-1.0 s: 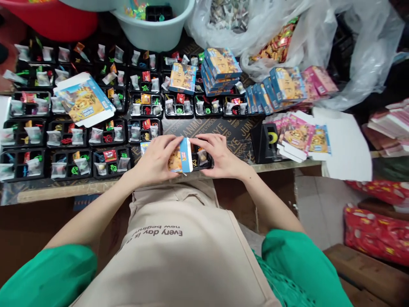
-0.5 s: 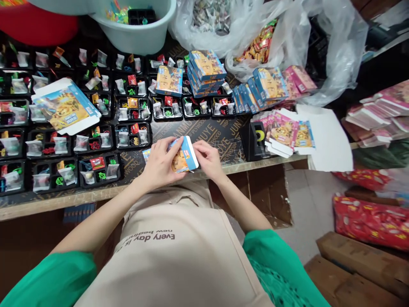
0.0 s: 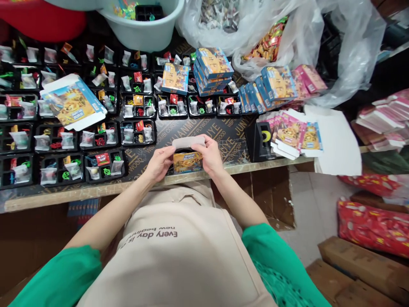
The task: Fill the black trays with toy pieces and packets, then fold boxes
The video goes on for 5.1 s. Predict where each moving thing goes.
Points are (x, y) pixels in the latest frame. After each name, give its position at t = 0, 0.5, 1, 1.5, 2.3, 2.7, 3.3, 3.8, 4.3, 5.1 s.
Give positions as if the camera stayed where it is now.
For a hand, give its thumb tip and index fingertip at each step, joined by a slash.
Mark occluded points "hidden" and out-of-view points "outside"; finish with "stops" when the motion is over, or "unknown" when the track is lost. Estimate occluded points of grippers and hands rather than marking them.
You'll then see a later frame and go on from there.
blue printed toy box: (188, 159) (188, 159) (188, 159) (201, 160) (213, 156) (221, 157) (211, 151) (201, 109) (179, 64) (175, 67)
left hand: (177, 147)/(181, 149) (182, 153)/(181, 152) (184, 152)/(180, 153) (192, 157)/(196, 151) (193, 158)/(210, 152) (194, 154)/(211, 143) (195, 152)/(205, 150) (187, 115)/(199, 113) (167, 89)/(175, 82) (71, 103)/(31, 94)
right hand: (191, 142)/(197, 140) (203, 145)/(200, 147) (195, 147)/(197, 147) (205, 157)/(205, 150) (276, 160)/(274, 162) (270, 164)/(268, 167) (208, 157)/(198, 153) (211, 153)/(208, 153) (208, 152)/(205, 155) (206, 152)/(204, 154)

